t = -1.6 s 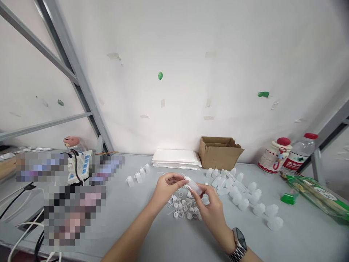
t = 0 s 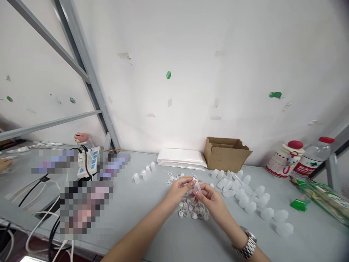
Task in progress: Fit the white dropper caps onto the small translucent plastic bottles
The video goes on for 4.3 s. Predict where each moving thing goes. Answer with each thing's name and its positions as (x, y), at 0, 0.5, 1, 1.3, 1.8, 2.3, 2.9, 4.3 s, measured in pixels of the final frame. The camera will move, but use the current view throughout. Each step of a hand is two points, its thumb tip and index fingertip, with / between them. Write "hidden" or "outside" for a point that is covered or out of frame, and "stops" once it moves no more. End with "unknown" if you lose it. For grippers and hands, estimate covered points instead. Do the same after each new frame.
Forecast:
small translucent plastic bottle: (197, 189) (198, 191) (196, 187) (166, 181) (127, 185) stops
white dropper cap: (195, 179) (194, 181) (194, 181) (165, 178) (126, 182) stops
left hand: (196, 181)/(199, 182) (196, 182)/(202, 185) (197, 185)/(200, 185) (169, 183)/(168, 179) (131, 184)/(127, 183) (145, 197)/(137, 188) (189, 188)/(187, 186) (190, 180)/(190, 177)
right hand: (195, 191)/(194, 192) (199, 188)/(193, 195) (194, 191)/(194, 193) (193, 192)/(189, 186) (194, 191)/(189, 188) (207, 183)/(203, 184) (231, 191)/(224, 190) (201, 186)/(203, 185)

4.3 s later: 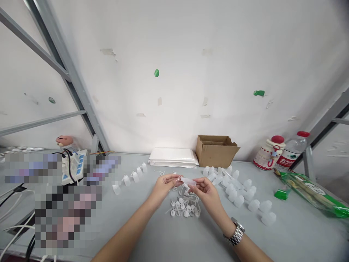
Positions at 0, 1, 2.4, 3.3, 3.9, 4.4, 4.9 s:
small translucent plastic bottle: (189, 182) (187, 184) (186, 187) (185, 191) (187, 188) (186, 186) (188, 185)
left hand: (181, 179)/(182, 176) (181, 181)/(187, 175) (182, 183)/(189, 178) (182, 180)/(188, 181) (182, 179)/(189, 180) (181, 178)/(189, 179) (184, 178)/(191, 182)
right hand: (191, 184)/(194, 183) (188, 190)/(188, 188) (185, 191)/(187, 192) (189, 192)/(188, 199) (191, 188)/(186, 196) (186, 189)/(184, 195) (188, 188)/(185, 192)

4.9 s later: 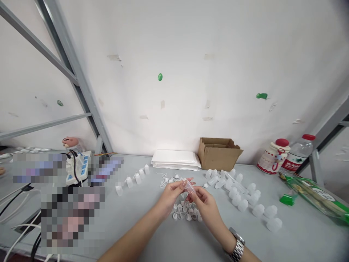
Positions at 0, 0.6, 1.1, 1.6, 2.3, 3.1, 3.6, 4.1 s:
small translucent plastic bottle: (190, 188) (188, 192) (187, 189) (187, 192) stops
left hand: (186, 181)/(193, 184) (185, 181)/(193, 184) (181, 184)/(189, 181) (183, 185)/(188, 182) (183, 188)/(189, 184) (184, 189)/(191, 185) (184, 190)/(192, 186) (188, 192)/(195, 191)
right hand: (190, 191)/(187, 194) (190, 192)/(188, 202) (189, 192)/(186, 201) (190, 193)/(185, 200) (192, 194)/(188, 201) (192, 196)/(188, 203) stops

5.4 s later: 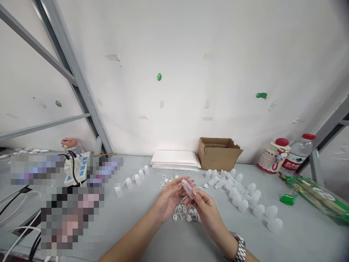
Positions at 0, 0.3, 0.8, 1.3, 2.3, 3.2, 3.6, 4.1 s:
right hand: (192, 192)/(186, 199) (191, 192)/(186, 201) (187, 196)/(186, 195) (190, 194)/(187, 201) (191, 194)/(185, 201) (190, 195)/(186, 201) (191, 193)/(187, 202) (186, 194)/(183, 194)

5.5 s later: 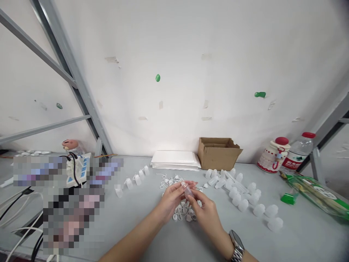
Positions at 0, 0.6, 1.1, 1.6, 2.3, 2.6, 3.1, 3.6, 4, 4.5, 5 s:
left hand: (186, 184)/(193, 182) (180, 178)/(192, 183) (183, 184)/(192, 182) (182, 185)/(191, 181) (181, 186)/(191, 181) (181, 186)/(192, 180) (182, 186)/(191, 183) (184, 196)/(190, 185) (180, 188)/(190, 187) stops
right hand: (187, 195)/(185, 193) (192, 192)/(186, 201) (191, 192)/(185, 202) (190, 194)/(185, 202) (192, 194)/(190, 199) (193, 194)/(187, 198) (192, 195)/(185, 201) (192, 195)/(190, 203) (191, 195)/(185, 208) (190, 195)/(184, 207) (191, 193)/(186, 204)

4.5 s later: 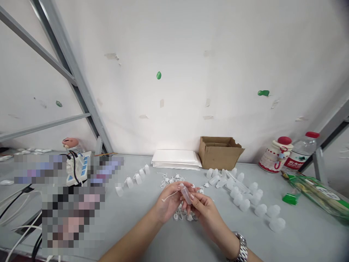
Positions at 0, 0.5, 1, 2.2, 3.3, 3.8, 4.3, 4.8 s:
left hand: (182, 186)/(191, 186) (182, 186)/(193, 181) (182, 185)/(193, 179) (186, 186)/(193, 189) (182, 179)/(190, 181) stops
right hand: (191, 195)/(185, 207) (192, 193)/(187, 204) (193, 193)/(191, 200) (194, 195)/(189, 206) (195, 193)/(186, 197) (189, 196)/(186, 195) stops

